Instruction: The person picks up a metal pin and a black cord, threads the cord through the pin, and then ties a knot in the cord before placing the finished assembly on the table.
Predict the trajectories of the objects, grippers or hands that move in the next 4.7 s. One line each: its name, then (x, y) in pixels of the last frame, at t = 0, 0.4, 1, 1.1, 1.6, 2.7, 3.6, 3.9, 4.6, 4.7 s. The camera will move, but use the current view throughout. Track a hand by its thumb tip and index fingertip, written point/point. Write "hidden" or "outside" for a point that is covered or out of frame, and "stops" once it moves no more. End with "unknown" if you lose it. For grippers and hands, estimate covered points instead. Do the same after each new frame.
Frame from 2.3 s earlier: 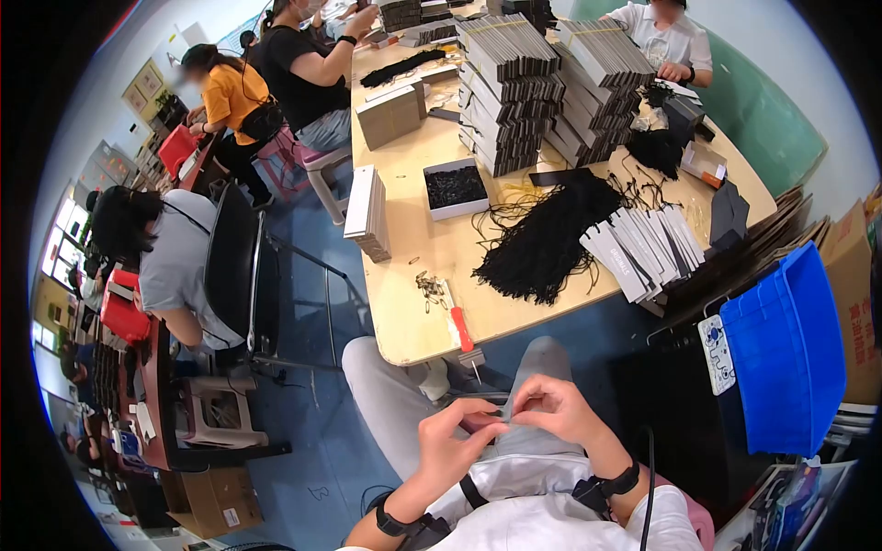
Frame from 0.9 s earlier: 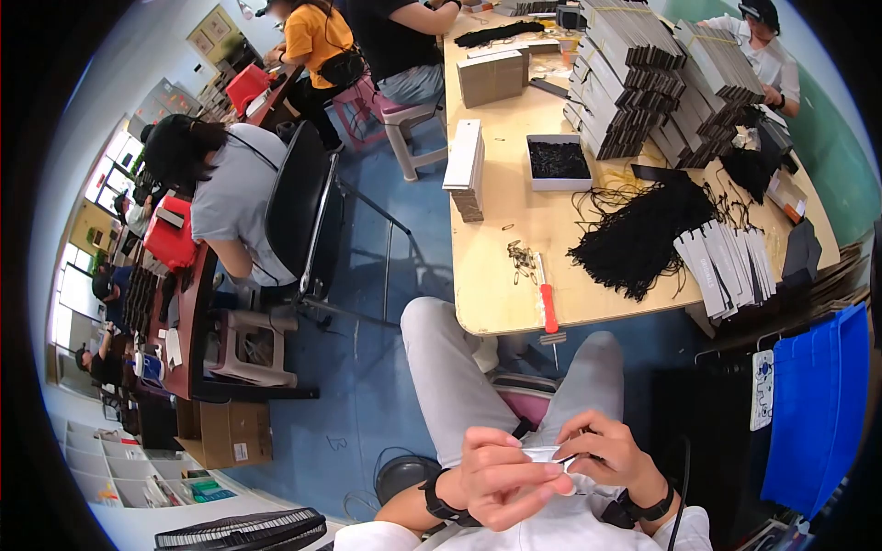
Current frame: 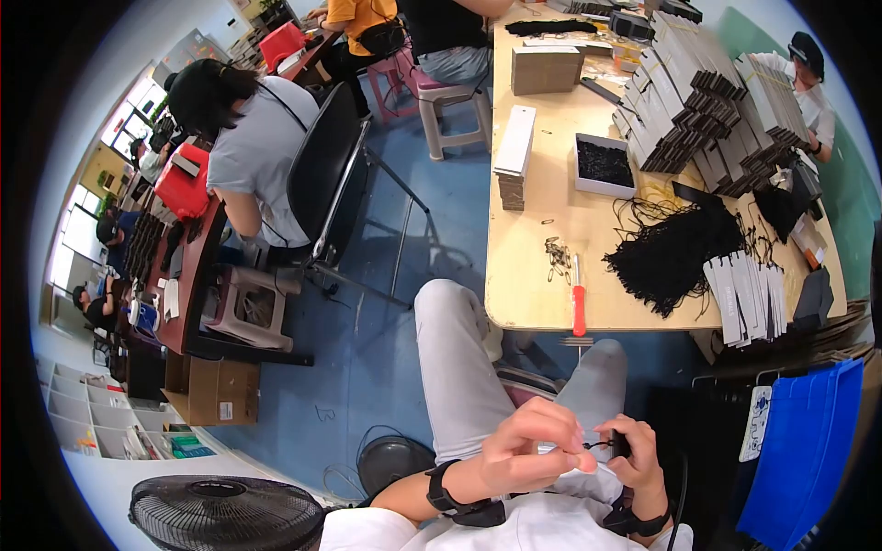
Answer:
black and white paper hang tag: (617, 444) (614, 439) (623, 393) (639, 380) (708, 306) (715, 298) stops
small metal safety pin: (593, 445) (586, 437) hidden hidden hidden hidden (581, 344) stops
black cord: hidden hidden hidden hidden hidden (651, 287) (598, 339) stops
left hand: (592, 464)/(579, 459) (587, 454)/(558, 448) (506, 332)/(482, 331) (529, 323)/(504, 321) (600, 287)/(585, 276) (547, 275)/(538, 273) (571, 342)/(571, 329) (576, 352)/(568, 336) unknown
right hand: (599, 466)/(600, 429) (586, 455)/(599, 419) (628, 415)/(641, 391) (647, 399)/(653, 387) (716, 328)/(717, 331) (651, 296)/(654, 290) (597, 341)/(597, 328) stops

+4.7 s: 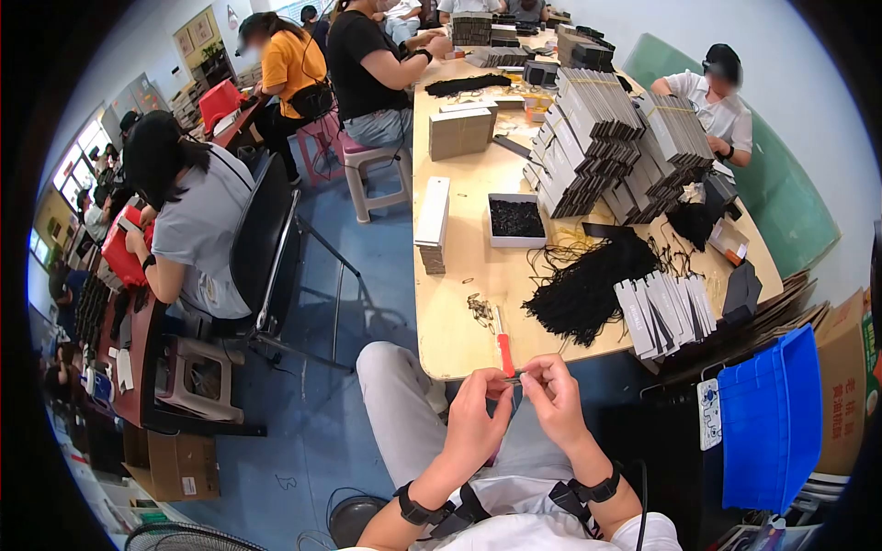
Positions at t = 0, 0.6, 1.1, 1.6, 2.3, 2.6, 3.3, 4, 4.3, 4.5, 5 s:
small metal safety pin: (513, 383) (514, 383) (518, 382) (517, 384) (524, 417) (519, 416) (507, 415) (530, 435) (530, 429) (522, 419) hidden
black cord: (521, 379) (519, 384) (524, 384) (524, 387) (550, 399) (544, 402) (528, 434) (532, 424) (537, 414) (538, 415) (534, 441)
right hand: (524, 378)/(527, 369) (522, 376)/(525, 370) (526, 374)/(526, 375) (523, 379)/(523, 381) (538, 382)/(540, 384) (531, 396)/(534, 403) (552, 454)/(553, 454) (545, 403)/(540, 398) (549, 405)/(548, 400) (555, 414)/(556, 407) (545, 435)/(551, 424)

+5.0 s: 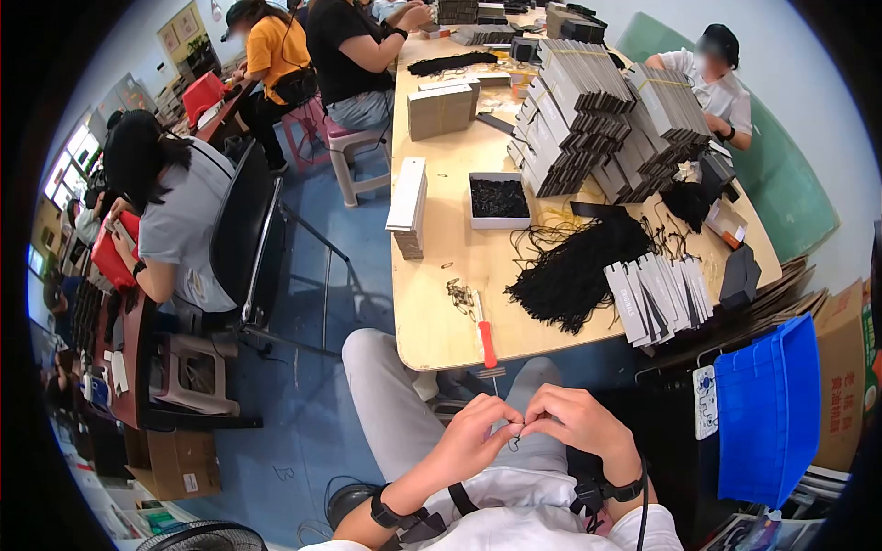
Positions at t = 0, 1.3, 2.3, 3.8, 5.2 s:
black cord: (515, 437) (518, 426) (518, 418) (499, 405) (506, 409)
left hand: (515, 428)/(516, 423) (515, 423)/(518, 423) (516, 424)/(518, 424) (500, 411)/(501, 406) (504, 412)/(508, 413)
right hand: (527, 431)/(533, 419) (526, 424)/(529, 419) (529, 418)/(528, 412) (512, 412)/(516, 405) (525, 421)/(526, 409)

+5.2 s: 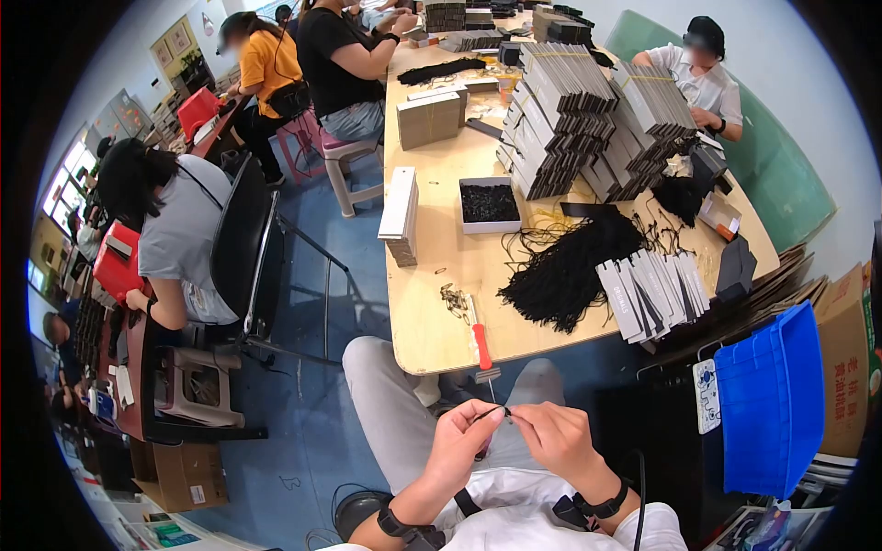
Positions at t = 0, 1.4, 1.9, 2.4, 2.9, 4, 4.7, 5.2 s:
black cord: (500, 409) (506, 410) (511, 410) (510, 412) (515, 415) stops
right hand: (520, 420)/(520, 408) (521, 415)/(523, 407) (522, 411)/(525, 404) (521, 415)/(524, 406) (532, 418)/(534, 411) (536, 414)/(526, 414) (533, 411)/(532, 410) (526, 416)/(522, 417)

